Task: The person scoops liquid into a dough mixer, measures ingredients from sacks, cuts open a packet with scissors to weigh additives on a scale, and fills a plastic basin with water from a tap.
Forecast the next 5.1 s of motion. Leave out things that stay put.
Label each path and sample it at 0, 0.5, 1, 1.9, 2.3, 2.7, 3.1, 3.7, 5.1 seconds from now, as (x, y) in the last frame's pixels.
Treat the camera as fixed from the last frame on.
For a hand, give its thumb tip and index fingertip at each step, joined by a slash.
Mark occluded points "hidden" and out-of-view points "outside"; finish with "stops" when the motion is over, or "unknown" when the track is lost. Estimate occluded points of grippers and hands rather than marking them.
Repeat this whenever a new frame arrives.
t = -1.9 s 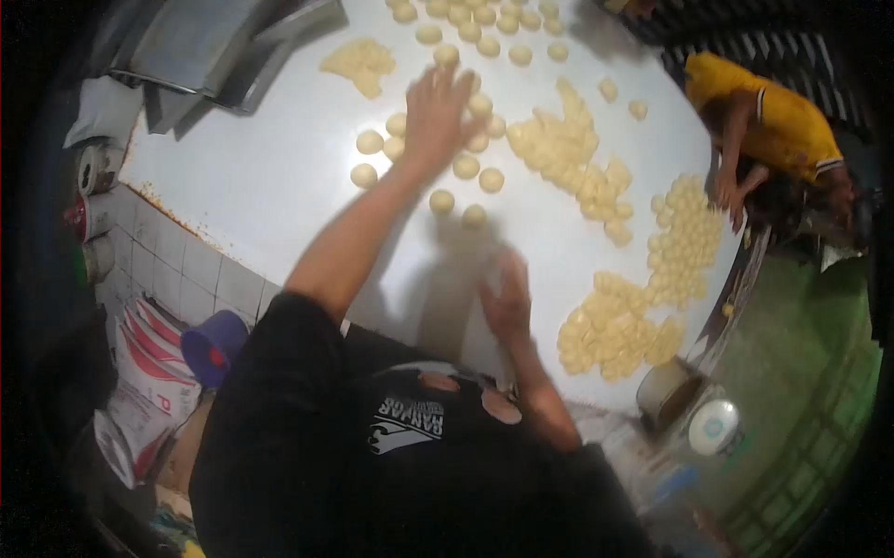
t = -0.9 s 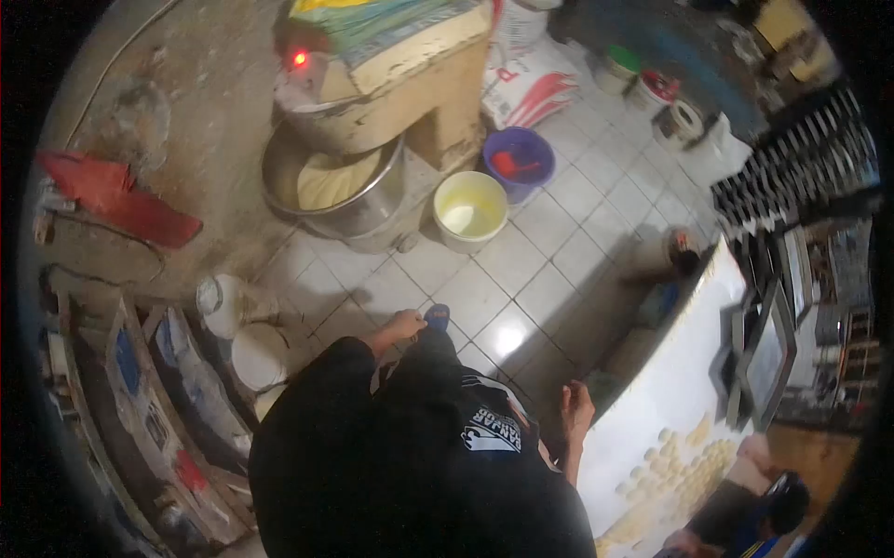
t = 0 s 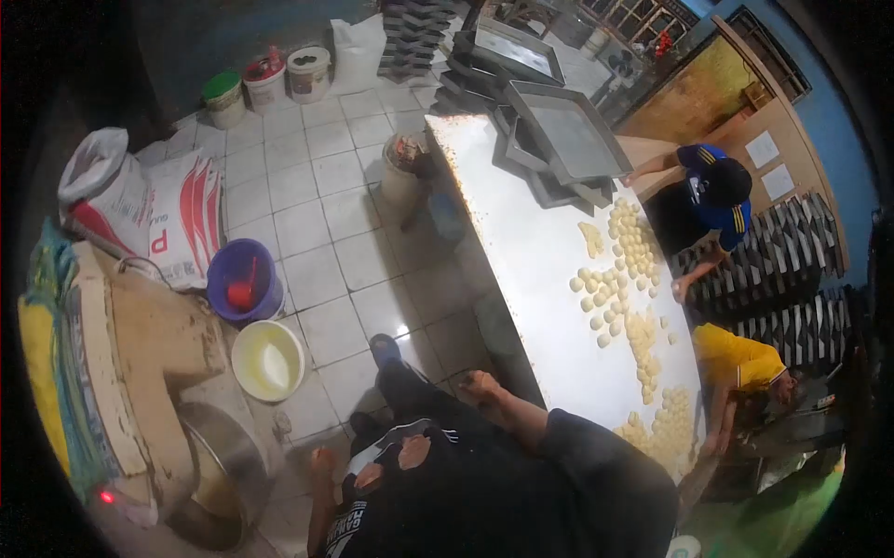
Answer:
left hand: (323, 445)/(327, 446) (315, 382)/(317, 383) (351, 477)/(351, 476) outside outside outside outside outside outside/(391, 555)
right hand: (459, 385)/(465, 381) (427, 289)/(431, 284) (362, 306)/(360, 301) (224, 527)/(220, 518) (230, 508)/(233, 507) (225, 524)/(226, 521) (219, 527)/(213, 525) (221, 513)/(222, 513) (223, 549)/(222, 547)

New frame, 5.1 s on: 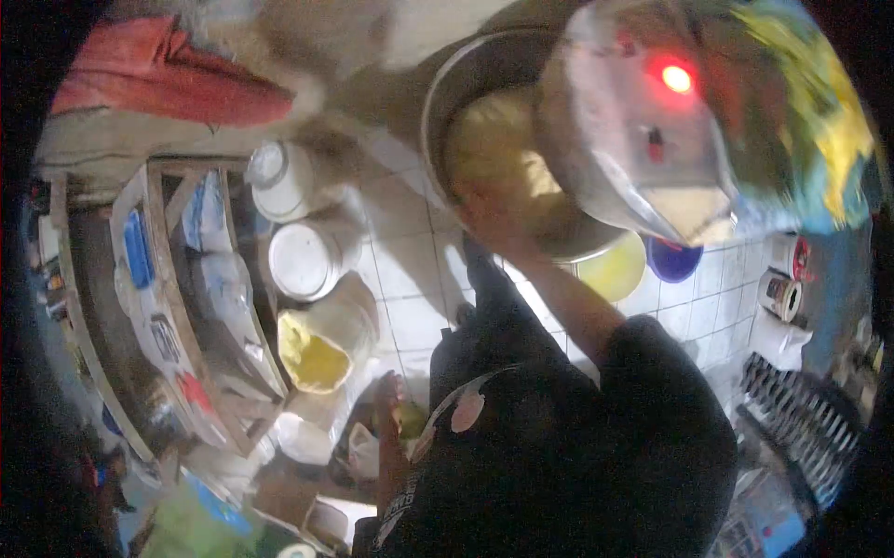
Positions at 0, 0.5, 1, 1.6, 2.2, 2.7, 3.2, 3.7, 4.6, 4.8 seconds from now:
red plastic water dipper: (659, 229) (659, 229) (659, 229) (659, 229) (659, 229) (662, 228) (683, 238) (707, 259) (762, 287) (765, 289)
left hand: (391, 381)/(395, 373) (420, 396)/(421, 388) (459, 406)/(461, 398) (694, 361)/(707, 346) (758, 235)/(774, 218) (748, 221)/(770, 213) (730, 220)/(747, 210) (765, 238)/(777, 228) (777, 253)/(789, 239) (777, 253)/(791, 240)
right hand: (465, 207)/(463, 199) (569, 369)/(570, 364) (619, 388)/(621, 384) (671, 399)/(670, 397) (699, 284)/(698, 281) (677, 251)/(675, 250) (681, 253)/(679, 251) (705, 272)/(704, 274) (758, 304)/(755, 303) (761, 306)/(760, 302)

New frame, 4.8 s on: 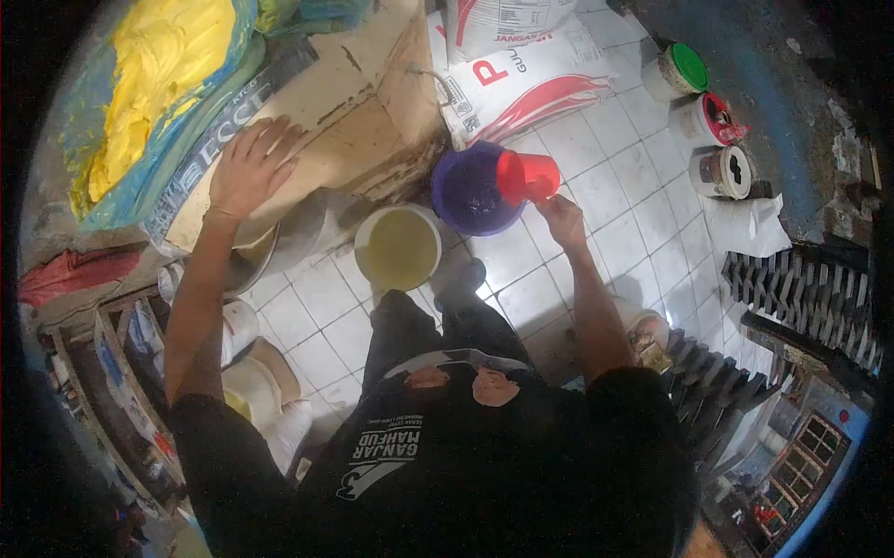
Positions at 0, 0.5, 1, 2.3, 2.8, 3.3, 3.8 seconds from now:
red plastic water dipper: (528, 177) (526, 179) (516, 184) (161, 306) (174, 265) (157, 257) (144, 265)
left hand: (289, 163)/(297, 128) (285, 167)/(294, 129) (283, 169)/(291, 131) (285, 429)/(284, 423) (253, 411)/(255, 407) (207, 367)/(211, 364) (177, 340)/(183, 336)
right hand: (540, 203)/(544, 197) (542, 209)/(548, 204) (545, 216)/(550, 225) (167, 334)/(173, 332) (173, 286)/(172, 277) (157, 282)/(162, 272) (145, 294)/(150, 281)

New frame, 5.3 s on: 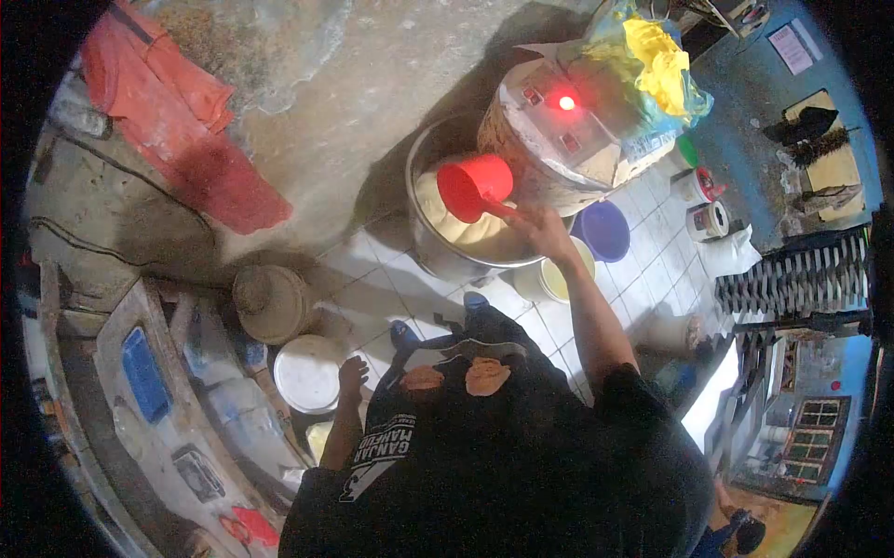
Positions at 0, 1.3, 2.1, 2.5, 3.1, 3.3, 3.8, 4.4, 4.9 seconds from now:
red plastic water dipper: (474, 186) (473, 182) (473, 179) (469, 179) (460, 169) (460, 168) (461, 169) (466, 164) (478, 162)
left hand: (353, 360)/(358, 354) (355, 359)/(360, 355) (356, 354)/(361, 349) (365, 350)/(367, 346) (396, 355)/(398, 351) (403, 359)/(403, 357) (398, 363)/(399, 358) (373, 352)/(375, 347) (353, 349)/(357, 344)
right hand: (513, 220)/(514, 213) (512, 217)/(514, 208) (520, 210)/(522, 204) (530, 203)/(534, 199) (554, 196)/(556, 189) (556, 194)/(561, 188) (556, 196)/(564, 192) (547, 201)/(557, 196) (537, 204)/(544, 200)

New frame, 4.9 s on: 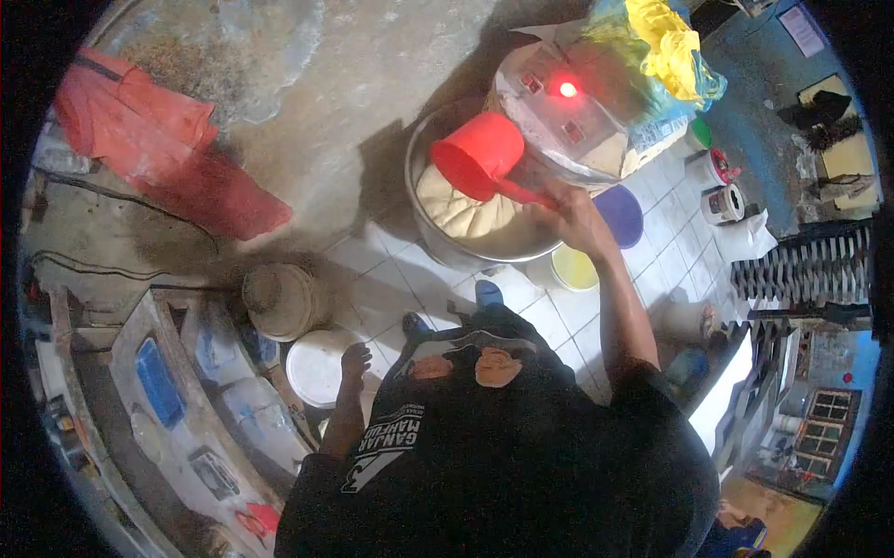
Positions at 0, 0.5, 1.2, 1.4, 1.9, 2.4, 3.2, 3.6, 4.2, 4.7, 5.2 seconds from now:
red plastic water dipper: (478, 153) (484, 154) (590, 255) (614, 245) (613, 214) stops
left hand: (359, 348)/(363, 342) (362, 350)/(368, 347) (405, 356)/(408, 351) (444, 338)/(447, 334) (561, 306)/(555, 303) (574, 289)/(567, 292) (677, 265)/(670, 267) (680, 222)/(676, 219) (783, 154)/(780, 154) (728, 96)/(722, 95) (691, 98)/(687, 99)
right hand: (532, 208)/(541, 202) (522, 207)/(531, 205) (656, 284)/(651, 290) (658, 256)/(653, 262) (659, 244)/(653, 246) (623, 394)/(620, 391) (701, 341)/(696, 343) (722, 304)/(717, 307) (740, 231)/(736, 232) (739, 158)/(737, 157) (728, 123)/(723, 122)

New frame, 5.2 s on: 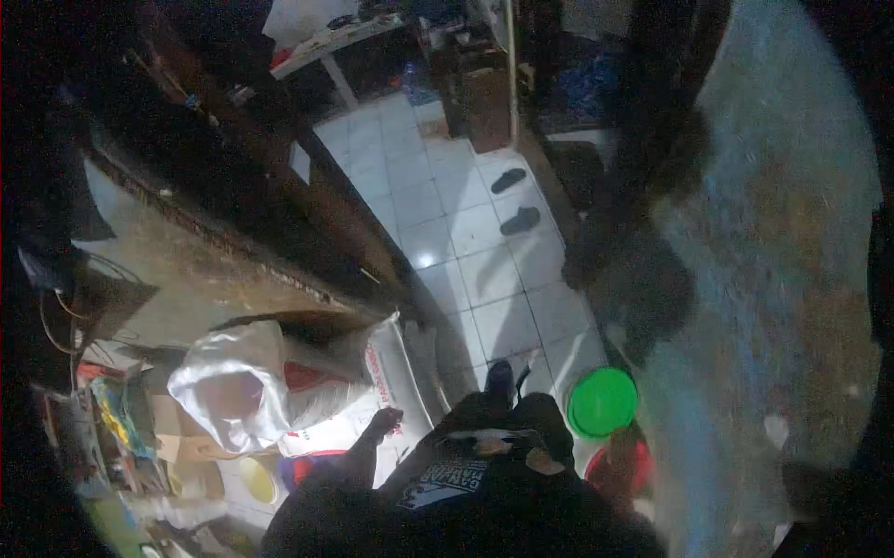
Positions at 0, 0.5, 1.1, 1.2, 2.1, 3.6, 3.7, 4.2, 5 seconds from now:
small purple scoop: (250, 399) (250, 399) (250, 399) (250, 399) (250, 399) (233, 374) (234, 369) (235, 365) (230, 378)
left hand: (399, 418)/(403, 412) (431, 350)/(432, 343) (464, 423)/(468, 420) (475, 442)/(478, 439) (541, 546)/(540, 542) (279, 551)/(283, 548) (295, 553)/(299, 549) (286, 541)/(293, 539) (302, 553)/(304, 549)
right hand: (630, 434)/(621, 427) (649, 307)/(643, 306) (545, 245)/(541, 255) (529, 253)/(527, 262) (380, 480)/(386, 471) (229, 375)/(238, 367) (230, 377)/(240, 363) (240, 379)/(232, 358) (228, 383)/(234, 378)

